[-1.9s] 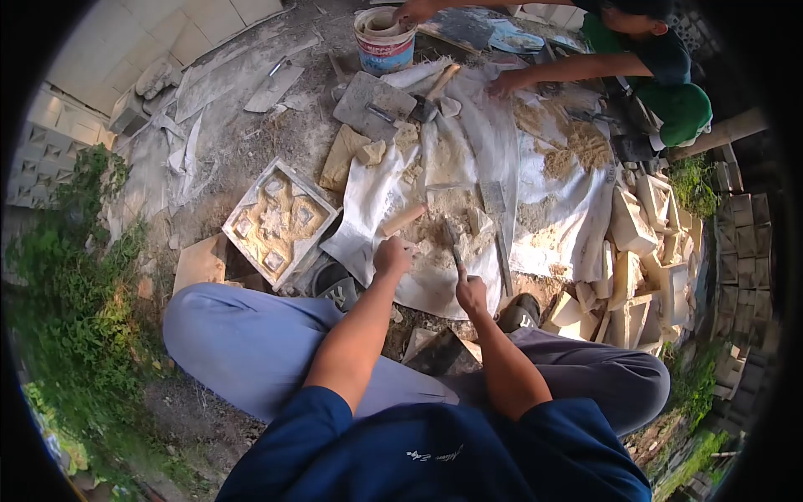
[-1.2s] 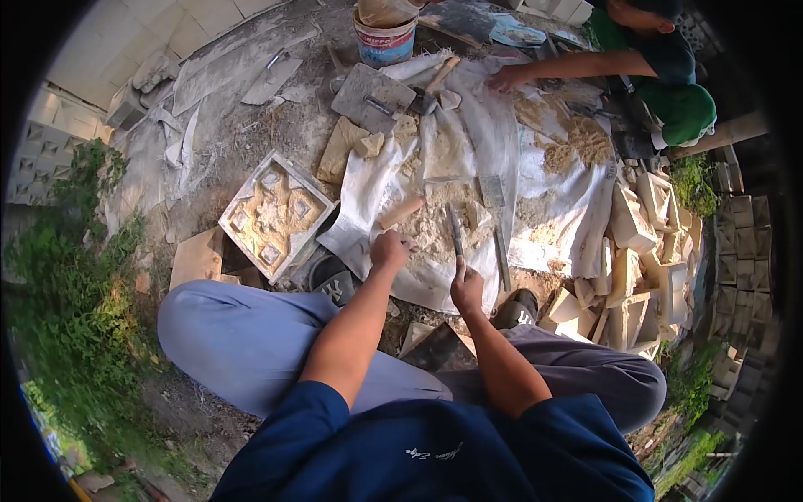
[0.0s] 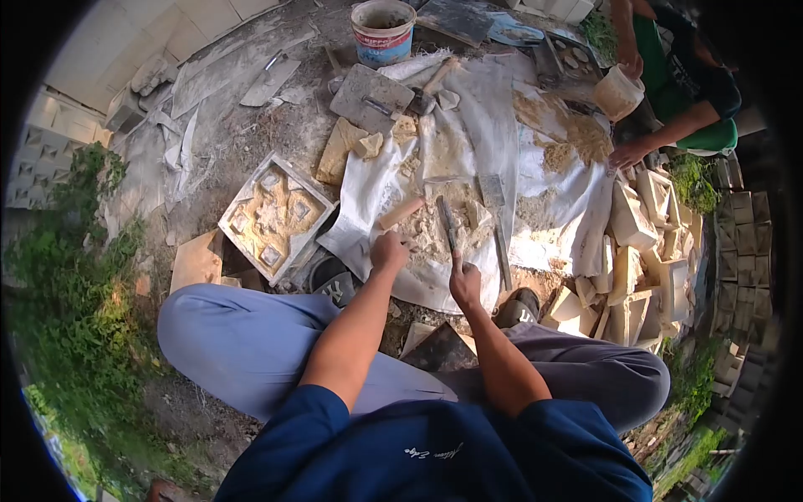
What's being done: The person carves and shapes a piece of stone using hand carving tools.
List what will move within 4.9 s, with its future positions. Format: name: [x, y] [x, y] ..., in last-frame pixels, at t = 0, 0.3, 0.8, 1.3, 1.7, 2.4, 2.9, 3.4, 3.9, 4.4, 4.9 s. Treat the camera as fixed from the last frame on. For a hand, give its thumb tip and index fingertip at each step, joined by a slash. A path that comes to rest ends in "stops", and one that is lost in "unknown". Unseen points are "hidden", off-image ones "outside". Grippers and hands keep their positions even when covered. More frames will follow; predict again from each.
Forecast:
flat-bladed metal chopping tool: [450, 233] [445, 245] [445, 242] [449, 235] [434, 245] [439, 247] [459, 220] [439, 231] [445, 215] [448, 224] [433, 240]
left hand: [411, 245]/[405, 241] [411, 242]/[404, 240] [412, 243]/[407, 242] [401, 236]/[397, 233] [395, 242]/[391, 241] [408, 242]/[396, 242] [420, 241]/[412, 237] [414, 237]/[409, 236] [415, 237]/[410, 236] [415, 237]/[409, 236] [407, 240]/[403, 243]
right hand: [455, 252]/[455, 278] [452, 259]/[454, 286] [451, 254]/[454, 281] [453, 250]/[455, 277] [441, 257]/[447, 280] [446, 265]/[448, 287] [463, 248]/[464, 270] [448, 254]/[452, 278] [452, 240]/[457, 268] [453, 247]/[455, 275] [441, 264]/[442, 284]

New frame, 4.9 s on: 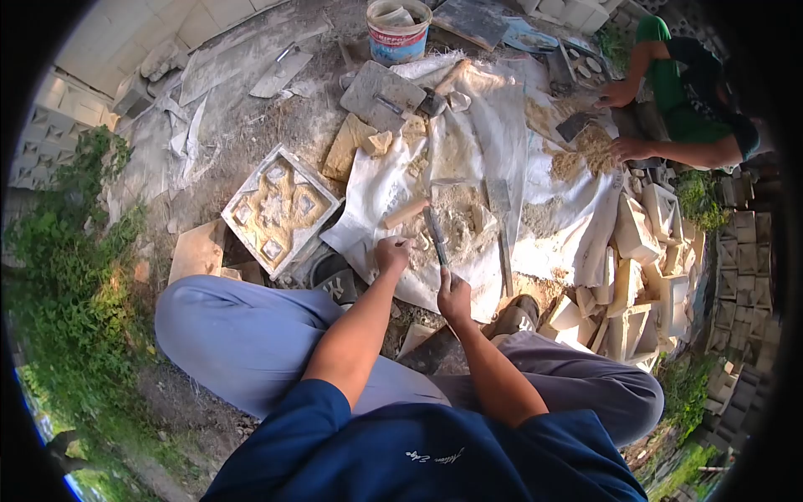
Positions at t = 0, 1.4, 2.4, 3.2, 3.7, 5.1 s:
flat-bladed metal chopping tool: [438, 242] [456, 218] [459, 240] [452, 234] [459, 232] [434, 250]
left hand: [411, 241]/[407, 243] [414, 239]/[410, 240] [421, 233]/[418, 225] [429, 202]/[419, 197] [416, 227]/[404, 220] [415, 276]/[400, 271]
right hand: [444, 267]/[444, 287] [459, 248]/[463, 277] [457, 258]/[455, 274] [451, 242]/[454, 265] [463, 243]/[464, 269] [437, 263]/[444, 271]

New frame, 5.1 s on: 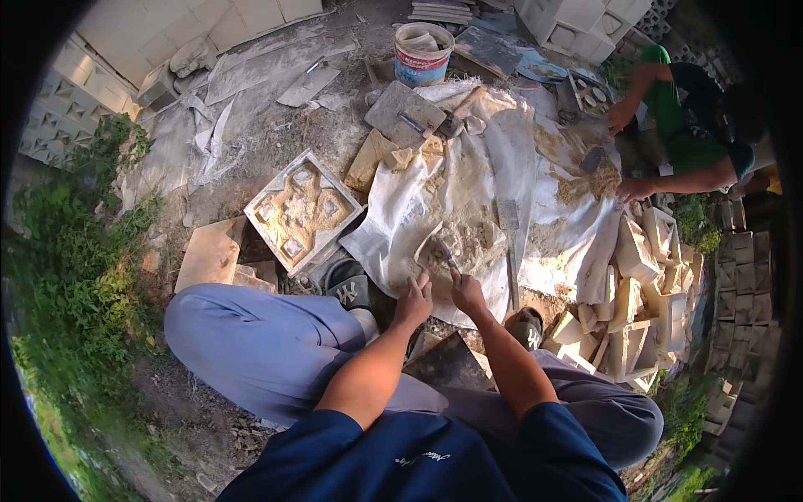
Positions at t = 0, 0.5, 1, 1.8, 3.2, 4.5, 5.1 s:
flat-bladed metal chopping tool: [448, 260] [449, 256] [458, 246] [459, 244] [453, 262] [455, 255] [453, 265]
right hand: [451, 272]/[456, 281] [454, 266]/[458, 285] [461, 257]/[462, 278] [464, 255]/[464, 275] [460, 271]/[463, 290] [462, 262]/[467, 282] [458, 274]/[464, 292]

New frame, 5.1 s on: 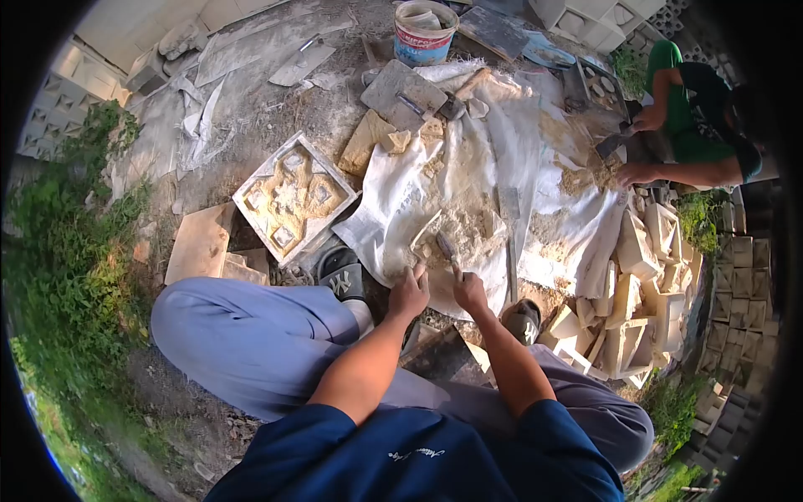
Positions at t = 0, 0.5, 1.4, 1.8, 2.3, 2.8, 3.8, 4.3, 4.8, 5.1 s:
flat-bladed metal chopping tool: [450, 255] [461, 243] [458, 246] [460, 245] [455, 233] [455, 241] [444, 251] [462, 236] [473, 240] [463, 239]
right hand: [456, 265]/[461, 283] [464, 254]/[467, 273] [462, 258]/[465, 272] [464, 256]/[466, 271] [459, 252]/[462, 269] [458, 259]/[460, 268] [452, 264]/[458, 278] [469, 251]/[471, 271] [475, 256]/[475, 273] [468, 259]/[471, 276]

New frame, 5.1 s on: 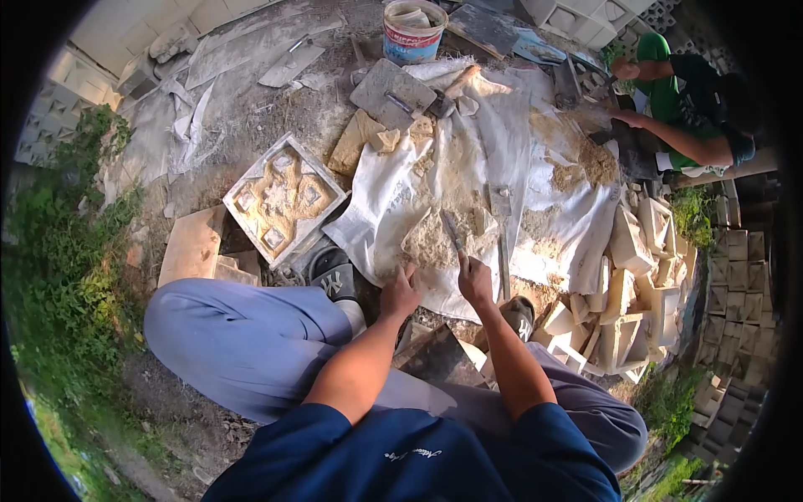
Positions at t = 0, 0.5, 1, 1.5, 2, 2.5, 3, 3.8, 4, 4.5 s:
flat-bladed metal chopping tool: [454, 237] [490, 225] [455, 238] [470, 237] [479, 234] [484, 245] [477, 248] [471, 244] [470, 242] [459, 241]
right hand: [459, 258]/[463, 275] [487, 246]/[483, 267] [462, 248]/[464, 267] [474, 251]/[476, 270] [482, 251]/[480, 267] [484, 265]/[483, 280] [482, 260]/[483, 277] [476, 258]/[478, 277] [473, 261]/[473, 275] [464, 254]/[465, 271]

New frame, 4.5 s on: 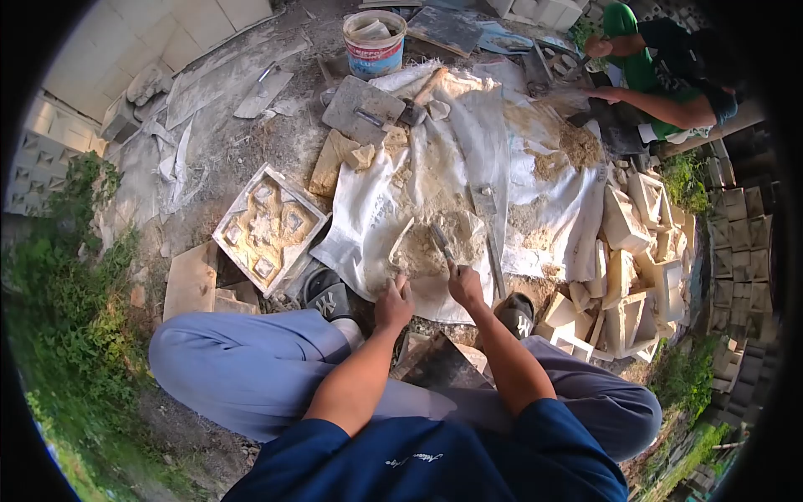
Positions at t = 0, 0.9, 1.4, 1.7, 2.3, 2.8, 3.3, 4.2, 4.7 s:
flat-bladed metal chopping tool: [444, 247] [427, 249] [431, 256] [438, 237] [440, 251] [436, 248] [439, 249] [452, 272] [445, 268]
right hand: [450, 259]/[455, 276] [438, 268]/[443, 282] [438, 272]/[443, 283] [443, 258]/[446, 271] [447, 264]/[453, 275] [445, 265]/[451, 280] [449, 270]/[457, 284] [458, 291]/[463, 300] [453, 282]/[460, 298]

